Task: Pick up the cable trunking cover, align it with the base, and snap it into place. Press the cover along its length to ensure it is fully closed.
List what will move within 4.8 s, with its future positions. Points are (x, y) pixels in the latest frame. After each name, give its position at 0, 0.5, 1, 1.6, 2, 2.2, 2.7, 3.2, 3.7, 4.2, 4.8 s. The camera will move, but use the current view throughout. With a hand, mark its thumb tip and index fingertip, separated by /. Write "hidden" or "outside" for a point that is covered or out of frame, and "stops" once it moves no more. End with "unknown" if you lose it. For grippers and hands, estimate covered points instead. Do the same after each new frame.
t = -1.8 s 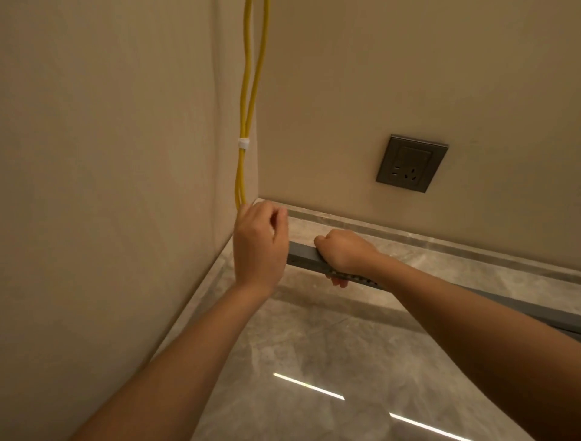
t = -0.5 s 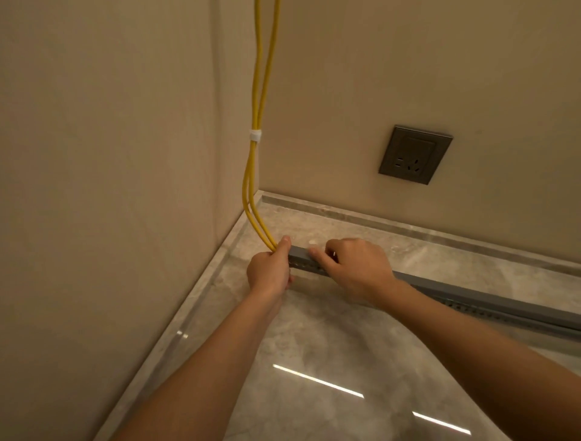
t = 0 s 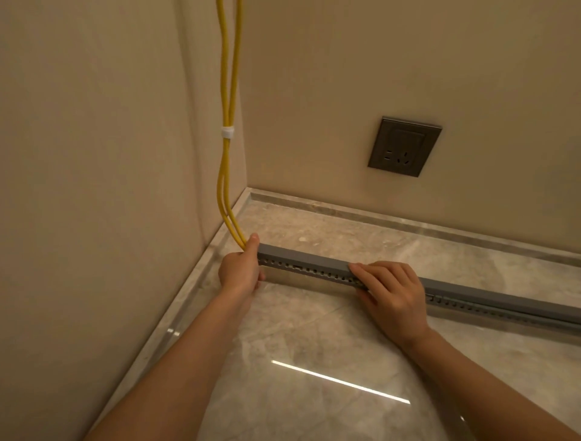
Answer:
grey trunking cover: (431, 285) (431, 282) (427, 284) (434, 286) (467, 292) (469, 294) (471, 295) (478, 296) (509, 303) (448, 289) (551, 309)
grey slotted trunking base: (434, 300) (433, 298) (429, 298) (435, 299) (469, 307) (472, 309) (474, 308) (480, 309) (514, 319) (449, 303) (562, 324)
left hand: (253, 231)/(260, 258) (331, 289)/(331, 257) (346, 278)/(347, 259) (348, 279)/(344, 259) (343, 285)/(343, 262) (342, 288)/(343, 264) (382, 291)/(372, 271) (386, 288)/(380, 271) (380, 289)/(379, 269) (370, 294)/(375, 269) (412, 294)/(416, 270)
right hand: (357, 275)/(355, 258) (357, 273)/(358, 261) (353, 272)/(355, 261) (359, 276)/(354, 262) (387, 284)/(387, 270) (386, 285)/(386, 273) (387, 293)/(389, 279) (387, 295)/(398, 284) (429, 301)/(424, 282) (459, 310)/(446, 281) (463, 308)/(461, 292)

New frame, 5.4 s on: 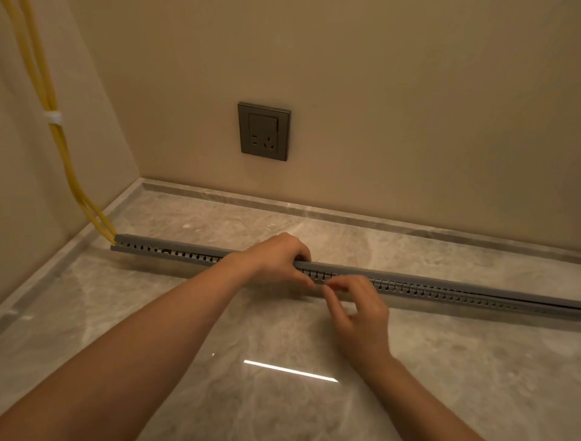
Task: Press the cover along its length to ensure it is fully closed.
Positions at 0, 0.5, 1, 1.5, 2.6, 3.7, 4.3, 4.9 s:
grey trunking cover: (354, 271) (353, 268) (352, 269) (353, 271) (354, 271) (345, 276) (364, 280) (378, 276)
grey slotted trunking base: (381, 287) (353, 280) (352, 283) (353, 283) (354, 283) (344, 287) (365, 290) (379, 287)
left hand: (316, 282)/(308, 274) (323, 274)/(312, 271) (327, 263)/(318, 274) (326, 264)/(315, 272) (327, 280)/(324, 264) (315, 282)/(316, 265) (356, 281)/(351, 268) (357, 279)/(350, 272)
right hand: (325, 286)/(324, 284) (326, 279)/(316, 269) (327, 281)/(323, 273) (329, 280)/(320, 268) (333, 279)/(323, 274) (355, 297)/(359, 277) (354, 294)/(362, 280) (425, 264)/(431, 280)

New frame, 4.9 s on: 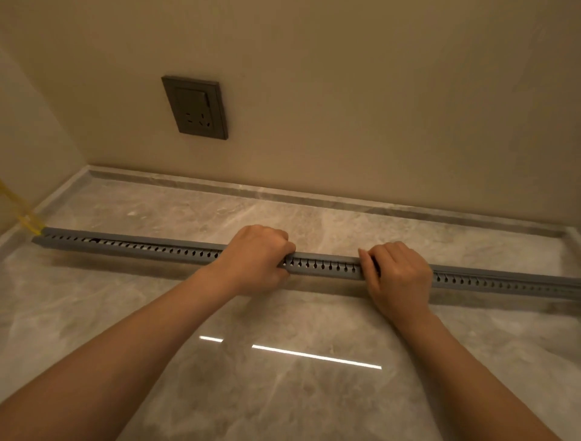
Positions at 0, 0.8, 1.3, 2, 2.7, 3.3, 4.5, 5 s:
grey trunking cover: (318, 257) (310, 253) (350, 253) (366, 257) (397, 265) (396, 266) (379, 265) (381, 268)
grey slotted trunking base: (318, 269) (309, 264) (350, 265) (366, 269) (398, 277) (396, 278) (377, 277) (379, 279)
left hand: (293, 262)/(289, 254) (287, 257)/(285, 251) (312, 266)/(302, 260) (313, 267)/(298, 258) (401, 273)/(391, 254) (406, 276)/(391, 257) (381, 278)/(371, 260) (383, 276)/(372, 260)
right hand: (366, 243)/(375, 260) (363, 233)/(366, 257) (389, 243)/(394, 262) (416, 283)/(425, 261) (412, 286)/(420, 266) (415, 287)/(422, 267) (400, 289)/(405, 268) (397, 291)/(406, 268)

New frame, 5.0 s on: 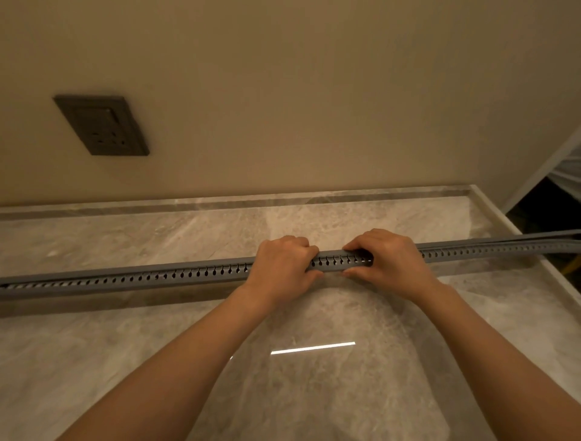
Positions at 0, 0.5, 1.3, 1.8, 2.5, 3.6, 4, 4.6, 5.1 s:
grey trunking cover: (325, 254) (326, 253) (342, 250) (352, 248) (332, 252) (391, 251) (392, 253) (397, 258) (380, 255)
grey slotted trunking base: (325, 265) (327, 265) (346, 260) (354, 259) (330, 263) (394, 263) (395, 264) (401, 270) (382, 266)
left hand: (327, 261)/(316, 249) (323, 277)/(309, 266) (346, 257)/(338, 248) (336, 276)/(331, 264) (386, 246)/(383, 237) (386, 258)/(375, 251) (383, 263)/(374, 264) (391, 270)/(383, 265) (428, 262)/(418, 255)
right hand: (343, 272)/(346, 249) (344, 271)/(348, 250) (347, 263)/(353, 249) (389, 264)/(389, 245) (387, 267)/(398, 251) (438, 268)/(435, 253) (441, 277)/(443, 258) (433, 259)/(419, 256) (442, 264)/(425, 252)

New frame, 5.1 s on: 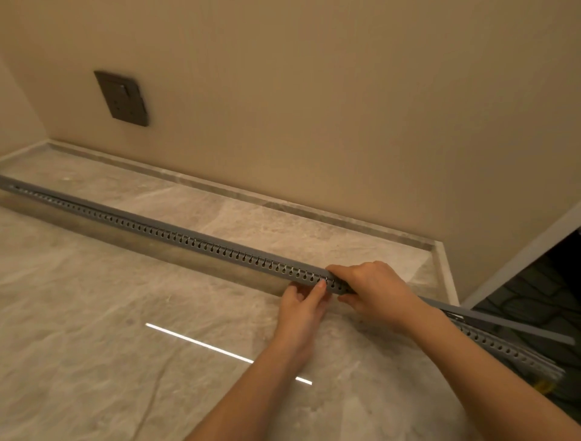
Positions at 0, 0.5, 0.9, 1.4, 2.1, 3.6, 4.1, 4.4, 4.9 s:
grey trunking cover: (277, 258) (285, 261) (291, 261) (291, 259) (305, 268) (321, 266) (303, 261) (287, 262) (289, 261)
grey slotted trunking base: (277, 270) (285, 273) (290, 272) (290, 271) (304, 280) (320, 277) (300, 271) (284, 272) (287, 271)
left hand: (324, 284)/(322, 276) (324, 280)/(323, 272) (320, 278)/(318, 272) (321, 276)/(318, 271) (356, 275)/(362, 299) (390, 322)/(394, 298) (392, 301)/(390, 283) (378, 297)/(373, 283) (374, 297)/(373, 282)
right hand: (333, 289)/(325, 273) (338, 285)/(326, 271) (343, 293)/(335, 267) (366, 306)/(374, 294) (363, 304)/(362, 283) (416, 323)/(421, 308) (394, 312)/(398, 292) (417, 325)/(421, 300) (433, 327)/(439, 312)

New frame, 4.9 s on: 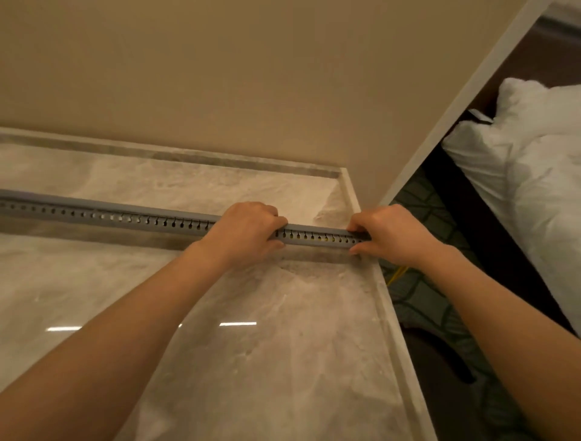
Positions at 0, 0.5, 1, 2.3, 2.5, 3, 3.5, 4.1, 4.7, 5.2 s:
grey trunking cover: (195, 216) (206, 227) (222, 215) (270, 223) (268, 223) (260, 224) (257, 220) (264, 213) (249, 210) (233, 210)
grey slotted trunking base: (195, 227) (207, 239) (223, 226) (269, 234) (267, 234) (259, 234) (256, 231) (263, 223) (248, 221) (233, 221)
left hand: (292, 233)/(289, 218) (311, 242)/(282, 229) (337, 203)/(317, 231) (340, 204)/(316, 232) (342, 203)/(317, 230) (339, 206)/(318, 232) (350, 214)/(337, 231) (350, 204)/(338, 226) (332, 200)/(313, 213) (336, 211)/(326, 224)
right hand: (346, 246)/(349, 231) (344, 245)/(344, 230) (342, 244)/(343, 226) (358, 218)/(371, 236) (359, 215)/(368, 231) (363, 208)/(366, 231) (366, 205)/(365, 229) (362, 193)/(364, 218) (355, 198)/(356, 217) (366, 201)/(374, 228)

